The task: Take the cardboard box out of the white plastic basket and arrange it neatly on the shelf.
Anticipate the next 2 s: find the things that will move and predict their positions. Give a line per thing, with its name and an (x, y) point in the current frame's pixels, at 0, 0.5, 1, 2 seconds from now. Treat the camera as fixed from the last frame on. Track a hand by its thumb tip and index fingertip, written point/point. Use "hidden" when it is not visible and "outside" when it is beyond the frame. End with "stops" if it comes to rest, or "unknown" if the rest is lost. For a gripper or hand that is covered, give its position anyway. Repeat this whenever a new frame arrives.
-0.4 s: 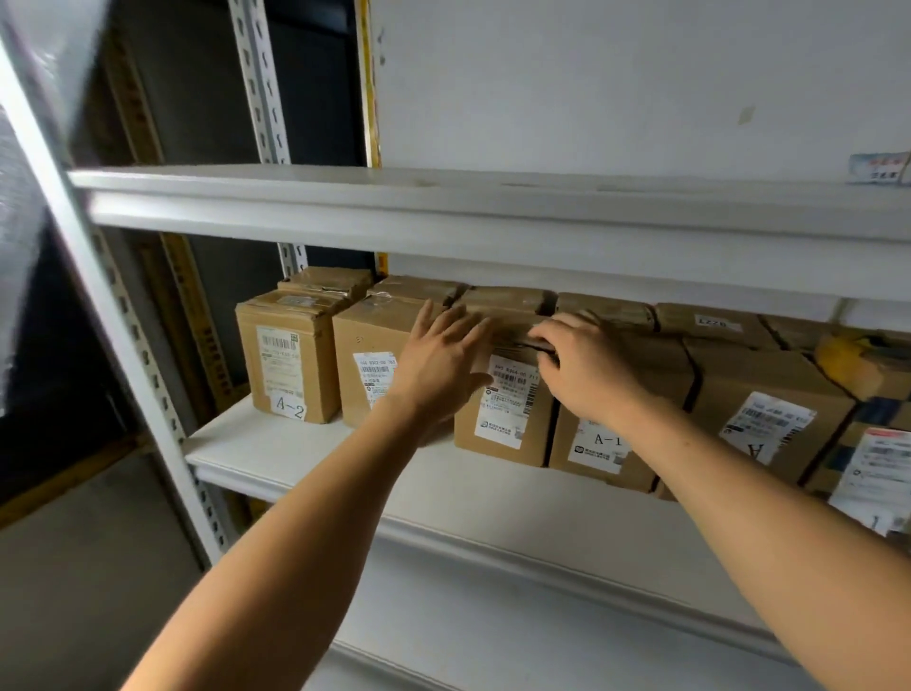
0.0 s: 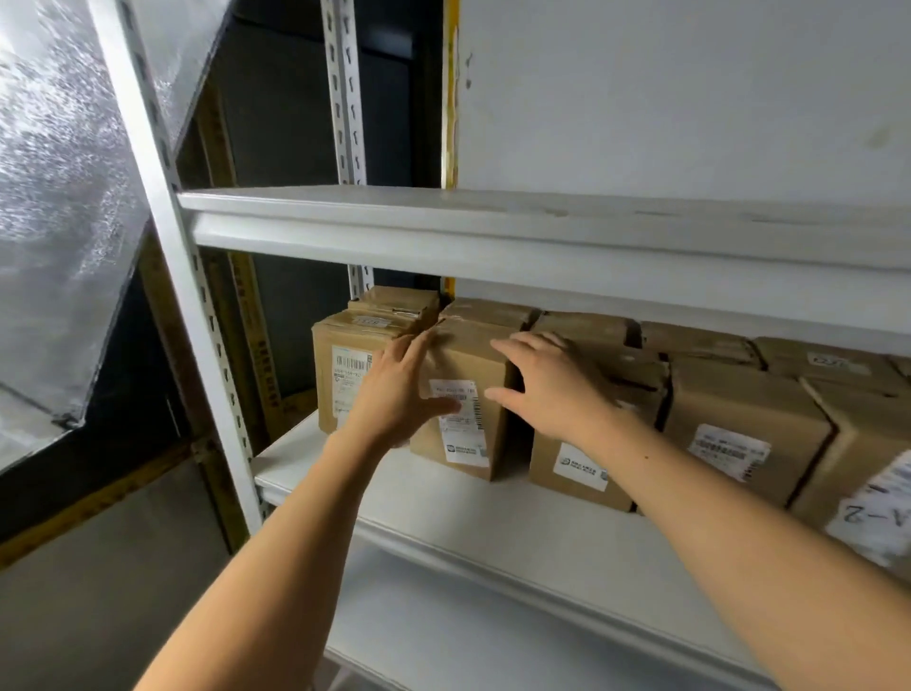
cardboard box with white shipping label: (463, 399) (489, 399) stops
cardboard box marked A-2: (353, 370) (353, 370) (370, 378) (399, 390)
cardboard box with taped top: (397, 303) (397, 303) (398, 305) (429, 309)
left hand: (458, 402)/(433, 325) (430, 352)/(418, 314) (357, 300)/(352, 278) (391, 324)/(403, 301)
right hand: (489, 382)/(494, 331) (517, 381)/(515, 339) (520, 388)/(518, 348) (510, 393)/(518, 349)

